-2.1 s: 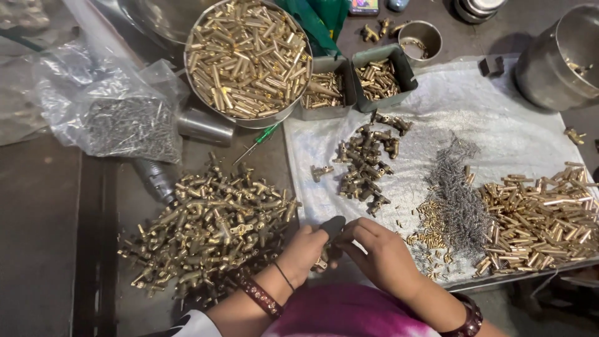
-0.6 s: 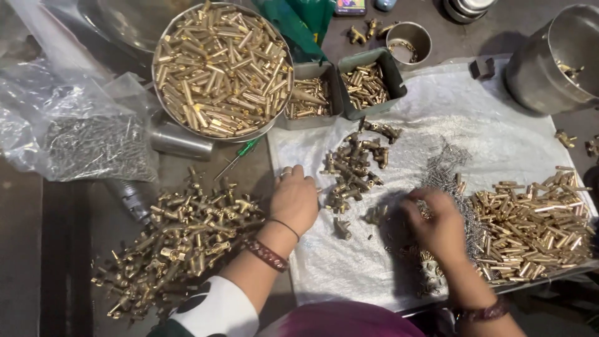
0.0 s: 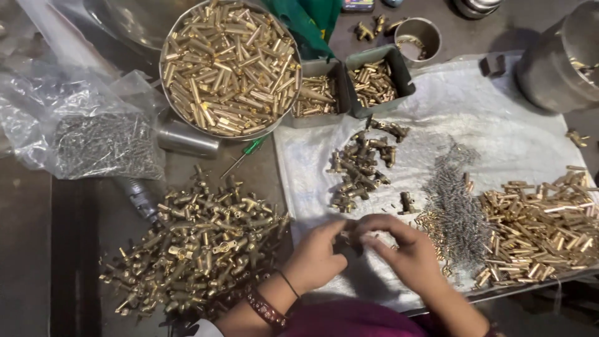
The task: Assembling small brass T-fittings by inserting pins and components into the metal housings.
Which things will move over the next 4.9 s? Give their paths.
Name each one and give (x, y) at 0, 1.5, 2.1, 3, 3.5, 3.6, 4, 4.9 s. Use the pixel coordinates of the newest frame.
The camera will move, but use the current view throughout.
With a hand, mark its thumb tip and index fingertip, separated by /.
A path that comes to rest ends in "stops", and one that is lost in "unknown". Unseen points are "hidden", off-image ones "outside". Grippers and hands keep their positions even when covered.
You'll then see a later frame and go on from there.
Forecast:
brass T-fitting: (344, 240) (353, 248) (350, 267) (336, 257) (333, 264) (338, 257) hidden hidden
left hand: (347, 254)/(355, 221) (350, 264)/(365, 250) (354, 253)/(359, 264) (332, 235)/(341, 243) (335, 238)/(347, 248) (341, 237)/(350, 253) (340, 254)/(349, 241) (346, 258)/(359, 241)
right hand: (365, 242)/(363, 232) (375, 244)/(372, 238) (365, 262)/(361, 246) (348, 262)/(347, 248) (348, 263)/(348, 251) (372, 237)/(371, 224) (376, 229)/(382, 217) (410, 219)/(414, 206)

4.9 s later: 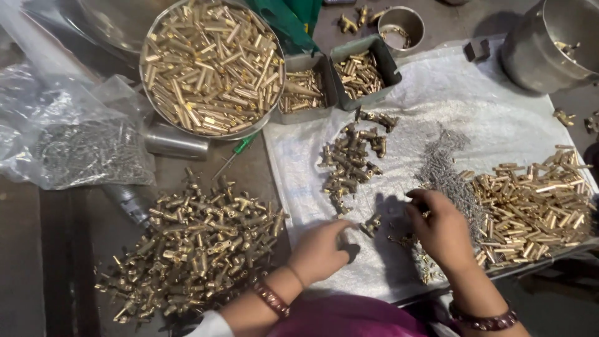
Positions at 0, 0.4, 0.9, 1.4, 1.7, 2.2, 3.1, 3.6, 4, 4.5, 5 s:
brass T-fitting: (371, 227) (368, 235) (365, 245) (351, 249) (347, 243) (343, 246) (325, 272) (324, 256) (323, 253) (325, 258) hidden
left hand: (346, 250)/(358, 233) (362, 233)/(365, 227) (352, 257)/(361, 248) (355, 264)/(361, 253) (344, 257)/(356, 249) (348, 266)/(362, 256) (338, 249)/(346, 267) (329, 229)/(337, 258) (318, 231)/(333, 254) (324, 235)/(334, 243) (332, 248)/(342, 255)
right hand: (408, 207)/(411, 194) (403, 223)/(400, 213) (380, 245)/(375, 234) (422, 218)/(418, 204) (463, 177)/(475, 173) (444, 186)/(441, 177) (402, 214)/(402, 204) (395, 217)/(399, 207) (355, 242)/(352, 234) (333, 252)/(335, 243) (351, 227)/(344, 208)

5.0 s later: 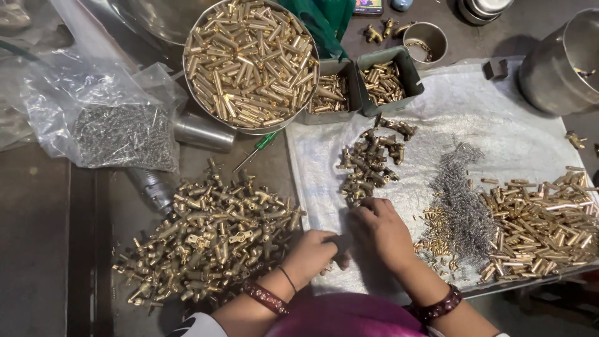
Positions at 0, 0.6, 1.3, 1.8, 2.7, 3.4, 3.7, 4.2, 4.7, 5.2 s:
brass T-fitting: (356, 203) hidden hidden (348, 251) (347, 244) (348, 250) (350, 254) (353, 268) (333, 248) (327, 251)
left hand: (340, 245)/(348, 254) (336, 242)/(344, 229) (343, 246)/(355, 251) (352, 266)/(363, 251) (358, 259)/(359, 249) (348, 264)/(356, 254) (348, 264)/(359, 251) (360, 260)/(364, 267) (337, 228)/(348, 245) (327, 225)/(341, 238)
right hand: (359, 226)/(353, 207) (437, 232)/(436, 221) (420, 245)/(425, 237) (364, 255)/(365, 245) (405, 214)/(402, 205) (367, 248)/(364, 240) (368, 249)/(364, 245) (367, 254)/(357, 245) (370, 208)/(369, 194) (357, 237)/(357, 229)

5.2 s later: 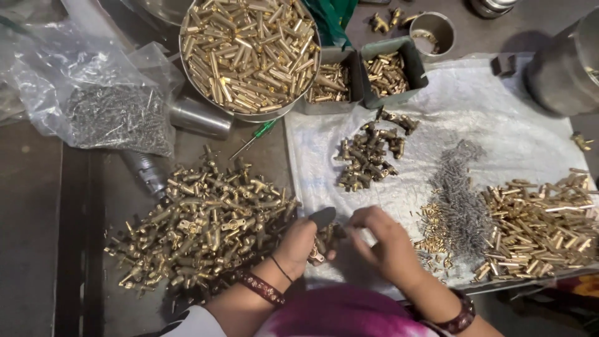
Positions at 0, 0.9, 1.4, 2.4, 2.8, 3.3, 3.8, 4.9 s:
small pile of brass T-fittings: (371, 153) (371, 153) (371, 153) (360, 172) stops
brass T-fitting: hidden hidden hidden hidden hidden (343, 228) (357, 238) (350, 220)
left hand: (325, 216)/(338, 230) (254, 222)/(248, 205) (209, 203)/(197, 175) (326, 183)/(326, 143) (313, 164)/(322, 147) (339, 234)/(351, 219) (348, 251)/(364, 227) (356, 233)/(361, 221)
right hand: (355, 230)/(355, 221) (326, 260)/(328, 248) (363, 219)/(364, 202) (418, 120)/(414, 107) (417, 150)/(413, 139) (375, 227)/(373, 217) (380, 240)/(380, 230) (461, 178)/(465, 173)

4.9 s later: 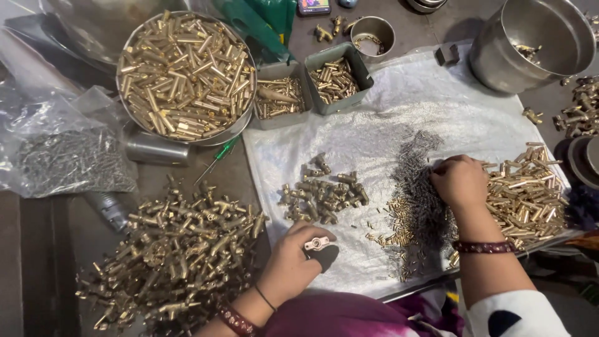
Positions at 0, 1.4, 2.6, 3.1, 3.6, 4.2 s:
brass T-fitting: (319, 243) (345, 256) (313, 253) (320, 264) hidden hidden
brass T-fitting: hidden hidden hidden hidden (366, 188) (326, 249)
left hand: (327, 256)/(330, 242) (339, 272)/(349, 262) (311, 230)/(325, 251) (316, 247)/(326, 254) (321, 237)/(320, 262) (321, 263)/(324, 251)
right hand: (432, 174)/(437, 169) (358, 250)/(355, 239) (348, 247)/(344, 237) (327, 268)/(330, 259) (360, 196)/(360, 180) (405, 223)/(404, 213)

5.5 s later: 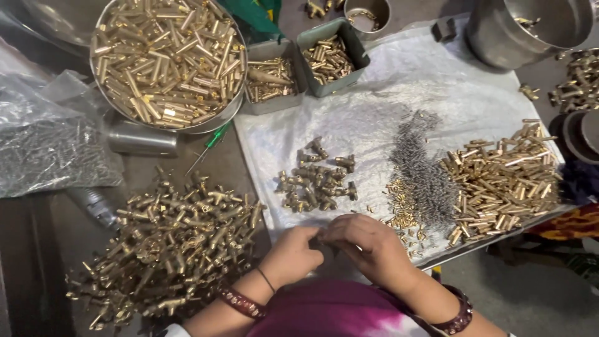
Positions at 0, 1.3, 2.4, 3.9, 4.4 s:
brass T-fitting: (323, 241) (327, 254) (311, 267) (317, 260) (309, 260)
left hand: (321, 255)/(325, 244) (326, 274)/(333, 259) (322, 244)/(333, 253) (321, 232)/(339, 257) (308, 230)/(330, 256)
right hand: (336, 248)/(327, 238) (342, 250)/(337, 234) (361, 217)/(359, 200) (363, 207)/(367, 197) (368, 214)/(372, 207)

